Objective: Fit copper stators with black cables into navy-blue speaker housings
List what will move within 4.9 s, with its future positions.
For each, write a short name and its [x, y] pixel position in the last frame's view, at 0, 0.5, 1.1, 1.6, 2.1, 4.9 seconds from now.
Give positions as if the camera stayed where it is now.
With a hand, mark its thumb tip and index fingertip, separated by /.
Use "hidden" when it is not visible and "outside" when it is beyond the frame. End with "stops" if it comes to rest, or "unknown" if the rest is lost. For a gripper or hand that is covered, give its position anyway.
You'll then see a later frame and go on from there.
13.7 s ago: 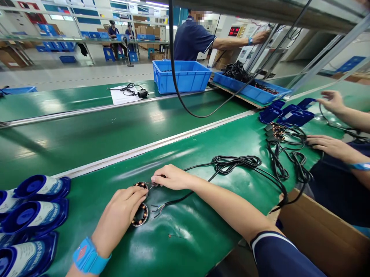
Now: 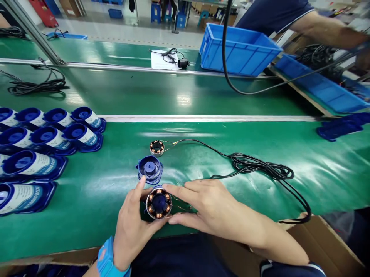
copper stator with black cable: [159, 204] [158, 201] [158, 201] [158, 201] [170, 210] hidden
copper stator with black cable: [157, 147] [157, 147] [152, 161] [151, 169] [183, 149] hidden
navy-blue speaker housing: [150, 169] [150, 169] [148, 173] [150, 171] [167, 147] hidden
left hand: [167, 211]/[142, 177] [155, 225]/[128, 175] [153, 180]/[137, 153] [154, 217]/[143, 187] [161, 213]/[163, 195] unknown
right hand: [170, 223]/[166, 187] [168, 179]/[167, 152] [150, 175]/[154, 149] [151, 188]/[150, 161] [160, 161]/[170, 138] unknown

